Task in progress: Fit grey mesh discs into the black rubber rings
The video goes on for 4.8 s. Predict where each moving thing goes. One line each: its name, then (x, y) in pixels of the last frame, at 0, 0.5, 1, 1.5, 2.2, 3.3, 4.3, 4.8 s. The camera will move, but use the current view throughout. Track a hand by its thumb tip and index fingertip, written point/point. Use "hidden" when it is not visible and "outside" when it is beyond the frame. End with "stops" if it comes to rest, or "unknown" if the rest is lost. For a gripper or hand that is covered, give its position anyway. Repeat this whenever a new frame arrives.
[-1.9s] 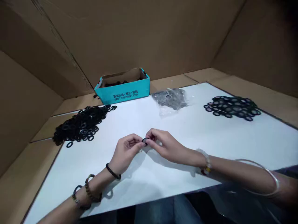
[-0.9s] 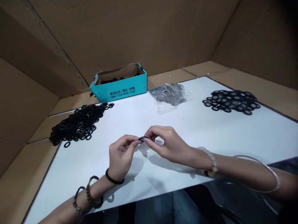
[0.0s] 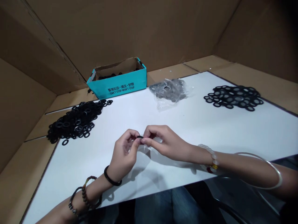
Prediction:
left hand: (141, 138)/(140, 139) (141, 141)/(142, 143) (143, 142)/(142, 142) (146, 140)/(142, 142) (145, 140)/(141, 142) (146, 144)/(141, 145) (139, 138)/(141, 137) (144, 142)/(137, 134)
right hand: (142, 141)/(147, 145) (145, 140)/(150, 145) (145, 140)/(151, 144) (143, 143)/(146, 150) (144, 143)/(149, 150) (143, 142)/(147, 152) (145, 141)/(143, 135) (141, 149)/(143, 140)

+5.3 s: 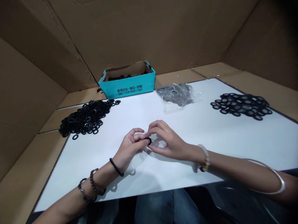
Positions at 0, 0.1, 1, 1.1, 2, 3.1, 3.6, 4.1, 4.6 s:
black rubber ring with grey mesh: (148, 141) (148, 142) (204, 102) (225, 100) hidden hidden hidden hidden hidden
black rubber ring: hidden hidden hidden hidden (113, 102) (139, 129) (144, 134) stops
grey mesh disc: hidden hidden hidden hidden (181, 103) (153, 120) (146, 134) stops
left hand: (151, 141)/(144, 133) (151, 141)/(143, 132) (126, 116)/(126, 117) (120, 110)/(120, 111) (120, 100)/(120, 103) (138, 123)/(140, 131) (143, 129)/(144, 134) (147, 135)/(144, 137) (148, 138)/(146, 139)
right hand: (150, 145)/(147, 137) (148, 146)/(149, 138) (204, 105)/(202, 102) (226, 102)/(225, 99) (184, 102)/(184, 104) (152, 118)/(156, 119) (145, 136)/(148, 133) (146, 135)/(149, 134) (146, 132)/(147, 136)

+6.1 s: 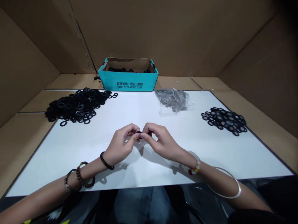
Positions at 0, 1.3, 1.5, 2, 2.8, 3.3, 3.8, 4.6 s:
black rubber ring: (139, 133) (138, 133) (140, 135) (141, 137) (142, 134) (140, 137) (144, 129) hidden
grey mesh disc: (139, 134) (138, 134) (140, 135) (141, 137) (142, 134) (140, 137) (144, 129) hidden
left hand: (139, 134)/(140, 137) (140, 134)/(138, 135) (143, 138)/(141, 139) (145, 144)/(137, 143) (141, 134)/(142, 136) (143, 137)/(144, 137) (142, 131)/(141, 132) (111, 101)/(111, 92)
right hand: (142, 135)/(146, 140) (140, 137)/(147, 144) (143, 135)/(147, 143) (144, 130)/(145, 143) (141, 140)/(142, 133) (143, 141)/(138, 133) (144, 128)/(148, 124) (210, 110)/(221, 115)

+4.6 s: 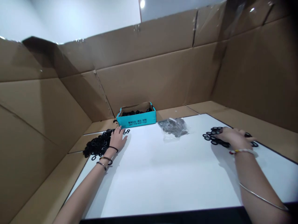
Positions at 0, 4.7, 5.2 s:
left hand: (127, 136)/(126, 129) (136, 152)/(153, 151) (138, 154)/(153, 150)
right hand: (213, 131)/(223, 134) (144, 160)/(140, 166) (147, 152)/(140, 149)

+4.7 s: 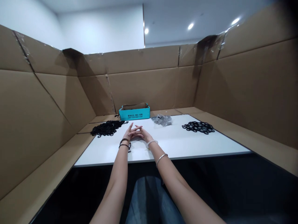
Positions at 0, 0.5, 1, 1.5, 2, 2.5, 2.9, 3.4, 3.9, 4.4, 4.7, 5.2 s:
black rubber ring: hidden hidden hidden hidden (128, 120) (136, 124) (142, 128) (143, 128) (144, 129) (144, 129) (145, 131) (146, 130)
grey mesh disc: hidden hidden hidden hidden hidden hidden hidden (153, 125) (144, 129) (144, 129) (145, 131) (146, 130)
left hand: (133, 134)/(145, 134) (134, 136)/(145, 133) (130, 134)/(137, 135) (128, 131)/(129, 132) (128, 122)/(128, 122) (135, 122)/(135, 126) (141, 126)/(141, 130) (142, 127)/(142, 130) (144, 127)/(144, 131) (145, 129)/(144, 131) (145, 132)/(144, 133) (146, 133)/(145, 134)
right hand: (138, 139)/(134, 146) (140, 134)/(136, 134) unknown

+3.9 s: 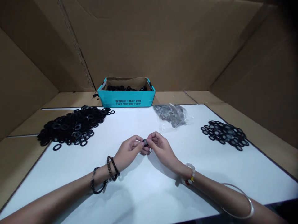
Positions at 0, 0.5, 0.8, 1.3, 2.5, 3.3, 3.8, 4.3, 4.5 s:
black rubber ring: (145, 142) (145, 144) (148, 147) (150, 145) (148, 147) (148, 146) stops
grey mesh disc: (146, 142) (145, 145) (148, 149) (150, 147) (148, 148) (147, 146) stops
left hand: (147, 142)/(144, 144) (147, 145)/(145, 146) (148, 149)/(145, 149) (149, 152)/(147, 153) (148, 148)/(146, 150) (148, 146)/(145, 148) (146, 144)/(144, 145) stops
right hand: (147, 139)/(148, 141) (147, 143)/(147, 142) (149, 148)/(149, 148) (149, 146)/(148, 149) (147, 149)/(148, 150) (149, 145)/(150, 148) (148, 143)/(149, 146) (149, 144)/(146, 142) (150, 144)/(147, 144)

